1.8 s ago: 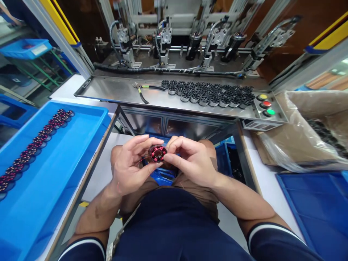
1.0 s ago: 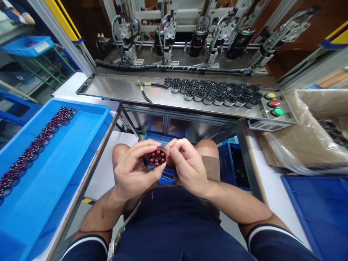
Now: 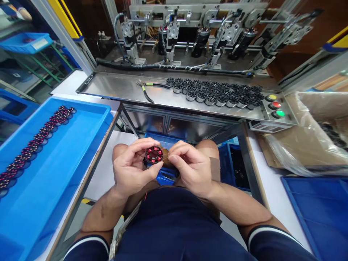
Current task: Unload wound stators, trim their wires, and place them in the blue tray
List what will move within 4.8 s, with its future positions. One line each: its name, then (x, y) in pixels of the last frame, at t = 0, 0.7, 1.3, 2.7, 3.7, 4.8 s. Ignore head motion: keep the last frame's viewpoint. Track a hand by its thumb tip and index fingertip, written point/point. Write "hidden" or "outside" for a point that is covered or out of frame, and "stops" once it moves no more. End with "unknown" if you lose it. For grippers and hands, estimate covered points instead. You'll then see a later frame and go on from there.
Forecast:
stator with red windings: (154, 155) (154, 160) (153, 160) (161, 156) (165, 161) (164, 159)
left hand: (163, 162)/(156, 144) (162, 166)/(159, 148) (162, 166)/(159, 148) (168, 171)/(164, 142) (155, 175)/(161, 151) (174, 171)/(162, 152)
right hand: (167, 155)/(170, 161) (167, 161)/(166, 163) (165, 170)/(167, 158) (173, 154)/(172, 161) (175, 155)/(175, 163) (168, 147)/(171, 157)

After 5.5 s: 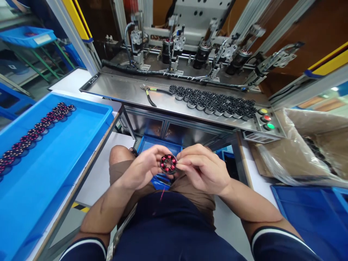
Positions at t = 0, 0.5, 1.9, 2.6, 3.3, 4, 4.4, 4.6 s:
stator with red windings: (169, 164) (170, 163) (167, 167) (171, 157) (173, 151) (167, 152) (178, 157) (183, 156)
left hand: (155, 162)/(169, 157) (171, 166)/(170, 153) (151, 141)/(175, 154) (163, 146)/(181, 166) (174, 160)/(163, 133) (172, 166)/(162, 135) (159, 135)/(158, 138) (162, 139)/(161, 132)
right hand: (177, 162)/(177, 167) (181, 174)/(188, 143) (180, 153)/(180, 161) (186, 148)/(184, 156) (188, 147)/(187, 156) (181, 154)/(166, 161) (185, 168)/(173, 150) (177, 165)/(185, 148)

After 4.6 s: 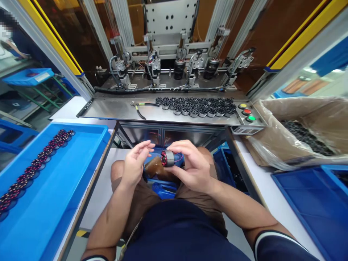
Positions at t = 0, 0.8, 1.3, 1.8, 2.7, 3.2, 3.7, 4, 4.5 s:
stator with red windings: (167, 159) (163, 161) (163, 168) (154, 168) (118, 159) (125, 158) (148, 158) (147, 158) (145, 160)
green and black wire cutters: (141, 107) (141, 107) (141, 107) (141, 107) (139, 107) (154, 111) (171, 176) (168, 176) (168, 177)
left hand: (151, 147)/(151, 141) (167, 171)/(163, 151) (165, 171)/(170, 157) (156, 173)/(158, 159) (115, 161)/(116, 156) (125, 160)/(124, 150) (153, 163)/(147, 148) (153, 164)/(148, 149) (145, 162)/(144, 152)
right hand: (164, 167)/(167, 151) (170, 165)/(172, 170) (168, 166)/(169, 168) (160, 175)/(158, 176) (137, 114)/(141, 104) (152, 106)/(146, 112) (168, 191)/(161, 165) (166, 190)/(159, 165) (168, 185)/(159, 165)

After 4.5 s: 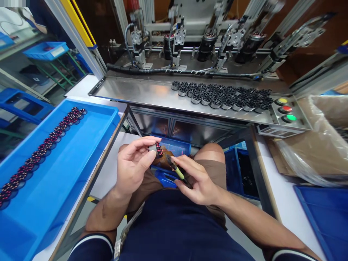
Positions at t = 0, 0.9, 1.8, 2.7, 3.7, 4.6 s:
stator with red windings: (156, 149) (157, 153) (156, 153) (156, 153) (164, 195) (86, 171)
green and black wire cutters: (177, 170) (173, 166) (187, 171) (179, 172) (223, 201) (159, 115)
left hand: (156, 152)/(155, 142) (157, 156)/(157, 148) (158, 157)/(159, 147) (155, 162)/(150, 150) (163, 203)/(151, 170) (89, 170)/(85, 152)
right hand: (176, 178)/(169, 157) (173, 174)/(167, 151) (189, 186)/(175, 159) (182, 192)/(166, 163) (216, 217)/(197, 173) (159, 125)/(155, 109)

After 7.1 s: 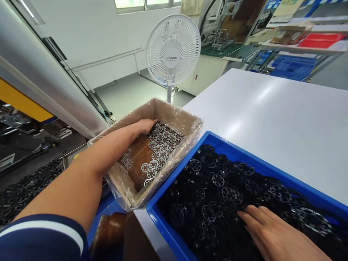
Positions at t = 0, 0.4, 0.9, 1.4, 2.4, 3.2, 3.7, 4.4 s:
bare metal stator core: hidden hidden hidden (150, 123) hidden outside outside hidden
left hand: (154, 129)/(155, 126) (152, 140)/(150, 136) unknown
right hand: (259, 224)/(238, 215) (267, 225)/(240, 217) (251, 233)/(234, 235) unknown

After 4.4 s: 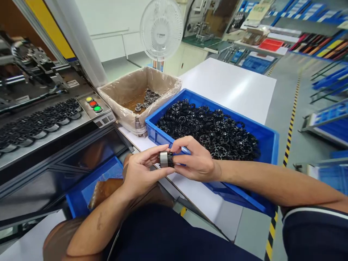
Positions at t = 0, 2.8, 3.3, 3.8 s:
left hand: (175, 169)/(170, 145) outside (148, 86)/(143, 88) unknown
right hand: (170, 163)/(172, 163) (180, 133)/(179, 133) (192, 130)/(184, 135) (194, 126)/(189, 133)

